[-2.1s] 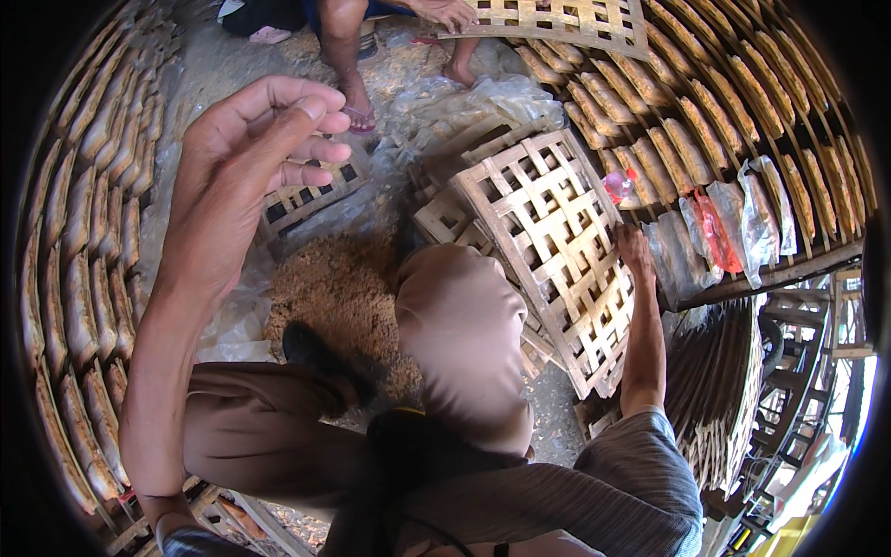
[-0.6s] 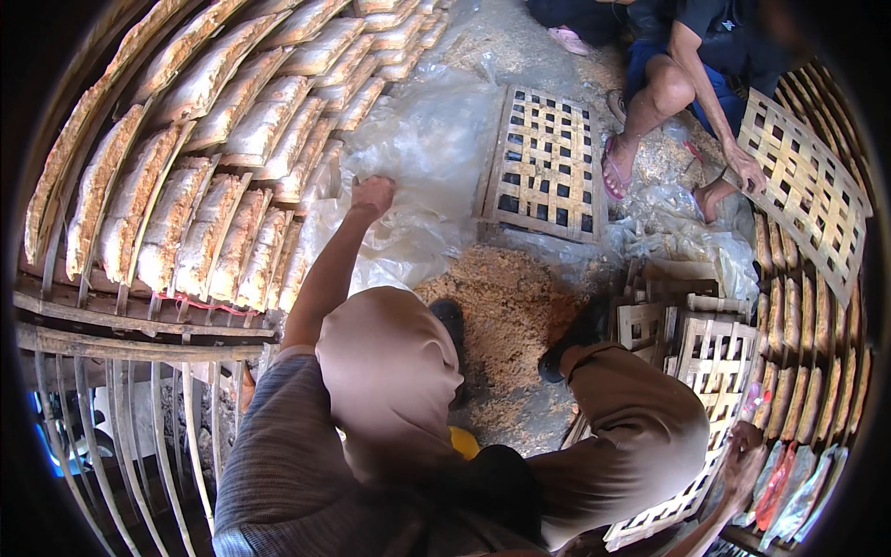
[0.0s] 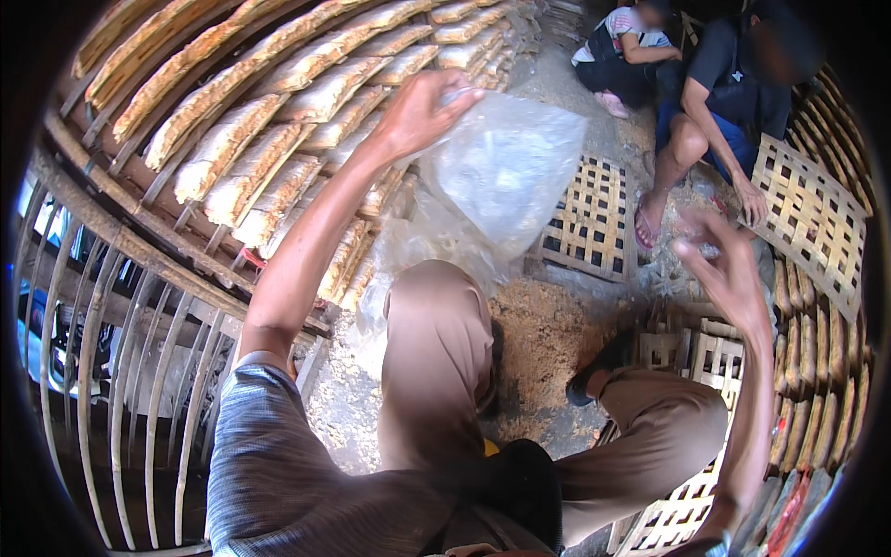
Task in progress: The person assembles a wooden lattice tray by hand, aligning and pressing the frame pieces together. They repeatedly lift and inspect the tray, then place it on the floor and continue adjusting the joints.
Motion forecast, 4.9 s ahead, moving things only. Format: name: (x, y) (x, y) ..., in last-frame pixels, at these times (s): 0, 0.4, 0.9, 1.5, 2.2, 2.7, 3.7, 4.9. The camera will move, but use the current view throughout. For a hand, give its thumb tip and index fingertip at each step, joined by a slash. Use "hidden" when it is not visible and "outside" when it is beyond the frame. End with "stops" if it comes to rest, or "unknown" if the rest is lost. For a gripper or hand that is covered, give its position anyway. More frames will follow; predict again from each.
woven bamboo lattice tray: (692, 453) (692, 453) (692, 453) (692, 453) (692, 453) (692, 453) (692, 453) (718, 448)
translucent plastic sheet: (504, 170) (569, 221) (593, 232) (625, 199) (593, 213) (630, 157) (602, 207) (596, 204)
left hand: (477, 97)/(467, 96) (558, 110)/(554, 80) (574, 144)/(566, 136) (569, 265)/(557, 266) (599, 182)/(602, 162) (556, 209)/(543, 201) (459, 329)/(459, 321) (602, 308)/(601, 287)
right hand: (678, 247)/(684, 211) (607, 127)/(611, 104) (611, 135)/(617, 128) (650, 126)/(656, 129) (611, 278)/(596, 266) (605, 233)/(598, 226) (581, 266)/(576, 239) (762, 447)/(770, 440)

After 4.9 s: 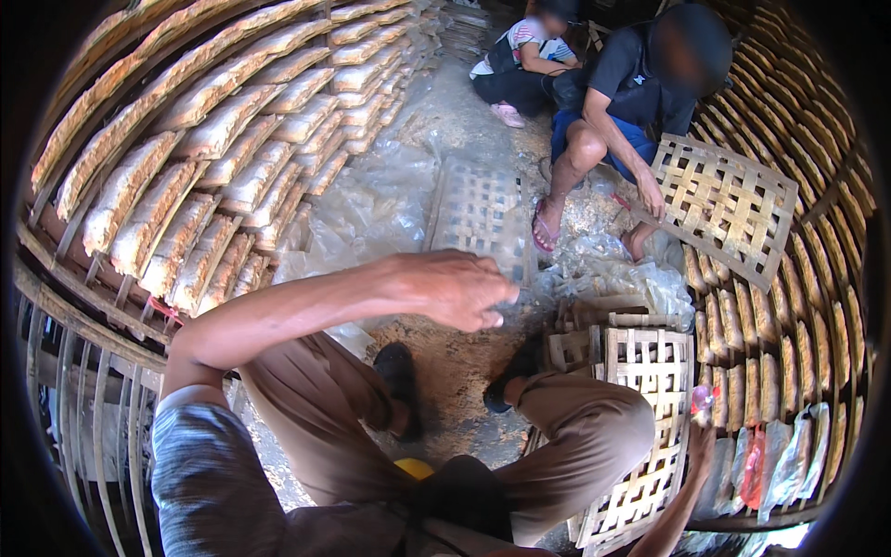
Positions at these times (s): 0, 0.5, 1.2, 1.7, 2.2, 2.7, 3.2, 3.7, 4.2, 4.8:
woven bamboo lattice tray: (649, 425) (652, 410) (708, 416) (705, 434) (732, 267) (446, 190) (465, 248) (451, 265) (445, 275) (439, 276)
left hand: (493, 323)/(491, 302) (486, 303)/(485, 282) (449, 313)/(462, 286) (444, 311)/(458, 285) (498, 230)/(498, 204) (376, 103)/(409, 117) (384, 223)/(377, 226) (379, 230)/(367, 224) (375, 207)/(385, 191) (409, 188)/(381, 214)
right hand: (696, 413)/(703, 405) (690, 429)/(697, 427) (772, 442)/(778, 450) (758, 451)/(766, 465) (818, 295)/(803, 321) (622, 174)/(608, 188) (549, 220)/(541, 228) (527, 268)/(544, 265) (477, 312)/(492, 316) (379, 252)/(378, 242)

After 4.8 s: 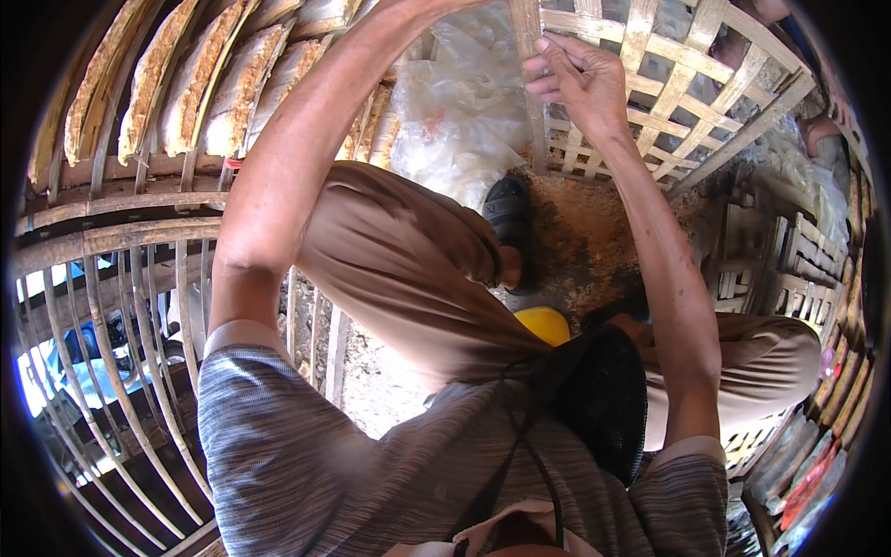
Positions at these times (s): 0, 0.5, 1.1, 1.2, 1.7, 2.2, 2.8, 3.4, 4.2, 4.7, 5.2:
right hand: (546, 46)/(541, 36) (547, 74)/(557, 67) (545, 68)/(546, 56) (548, 66)/(547, 57) (546, 66)/(562, 72) (545, 38)/(541, 40) (551, 63)/(560, 64) (544, 42)/(537, 41) (552, 50)/(553, 42) (546, 43)/(540, 42) (549, 70)/(556, 61)

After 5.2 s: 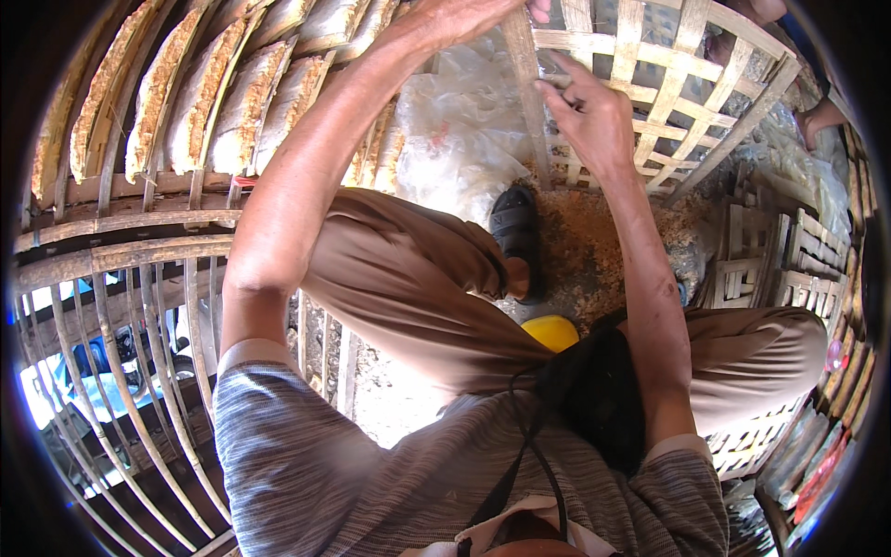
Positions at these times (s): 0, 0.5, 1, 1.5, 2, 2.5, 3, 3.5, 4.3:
right hand: (544, 83)/(550, 73) (544, 81)/(545, 70) (549, 109)/(564, 123) (567, 80)/(571, 92) (533, 101)/(537, 93) (553, 129)/(559, 115) (549, 112)/(545, 103) (551, 107)/(551, 101) (545, 118)/(541, 121)

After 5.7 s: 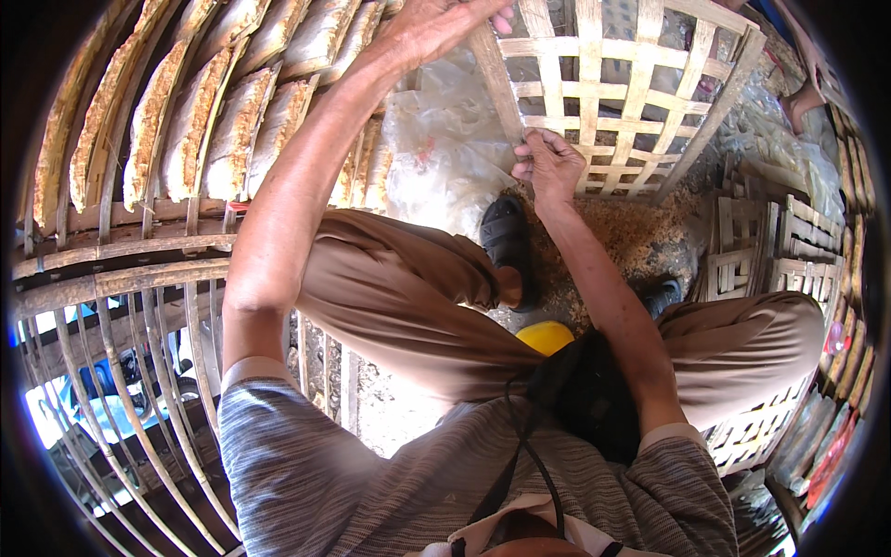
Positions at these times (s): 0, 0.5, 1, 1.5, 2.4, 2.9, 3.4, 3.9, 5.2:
left hand: outside/(511, 24) outside/(506, 24) outside/(507, 25) outside/(507, 25) outside/(511, 25) outside/(505, 30) outside/(508, 25) outside/(518, 21) (531, 21)/outside
right hand: (527, 130)/(524, 133) (525, 160)/(537, 172) (524, 141)/(527, 137) (527, 142)/(530, 142) (532, 141)/(536, 140) (528, 114)/(528, 104) (525, 97)/(534, 77) (524, 84)/(522, 71) (697, 6)/(712, 15)

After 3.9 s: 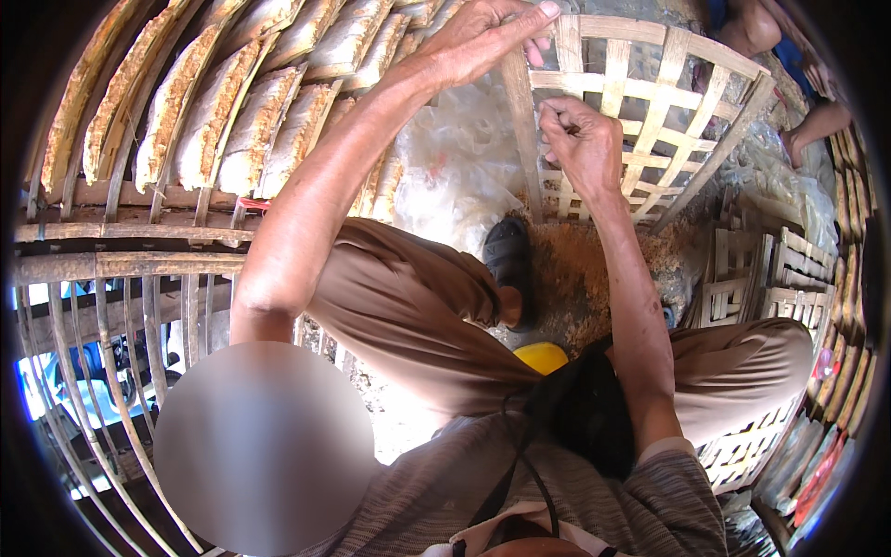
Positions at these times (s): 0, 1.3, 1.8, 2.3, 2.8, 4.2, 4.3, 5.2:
left hand: (552, 12)/(546, 50) (559, 52)/(531, 24) (533, 59)/(533, 32) (539, 57)/(534, 42) (542, 55)/(536, 44) (536, 53)/(531, 32) (531, 51)/(534, 35) (521, 115)/(520, 90)
right hand: (543, 111)/(542, 98) (712, 48)/(724, 56) (748, 113)/(745, 88) (730, 113)/(725, 105) (735, 115)/(731, 107) (722, 142)/(718, 128) (718, 136)/(714, 122) (706, 163)/(710, 156)

